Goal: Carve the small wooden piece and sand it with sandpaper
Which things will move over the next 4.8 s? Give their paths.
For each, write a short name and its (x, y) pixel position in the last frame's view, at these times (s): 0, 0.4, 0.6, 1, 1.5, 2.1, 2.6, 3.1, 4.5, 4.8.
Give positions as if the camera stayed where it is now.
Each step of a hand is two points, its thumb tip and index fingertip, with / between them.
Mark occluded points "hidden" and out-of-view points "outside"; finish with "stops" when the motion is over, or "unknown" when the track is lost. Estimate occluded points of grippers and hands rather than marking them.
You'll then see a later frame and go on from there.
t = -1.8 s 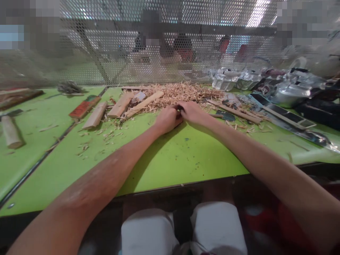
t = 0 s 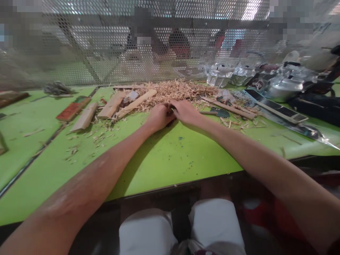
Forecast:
small dark sandpaper piece: (172, 106) (173, 106) (174, 106) (173, 106) (174, 106) (178, 104) (181, 103) (183, 102) (180, 106) (178, 106)
right hand: (174, 110)/(168, 108) (175, 109)/(169, 107) (176, 109)/(169, 108) (176, 109)/(170, 107) (176, 110)/(170, 109) (176, 107)/(170, 107) (179, 104)/(178, 101) (179, 108)/(175, 102) (178, 110)/(174, 108) (179, 109)/(173, 106)

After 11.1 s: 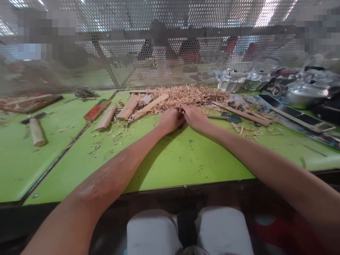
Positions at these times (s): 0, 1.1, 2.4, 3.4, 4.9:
small dark sandpaper piece: (182, 110) (182, 111) (183, 110) (183, 110) (203, 101)
right hand: (186, 113)/(181, 111) (186, 113)/(180, 111) (186, 113)/(181, 109) (187, 113)/(182, 110) (200, 104)/(199, 101)

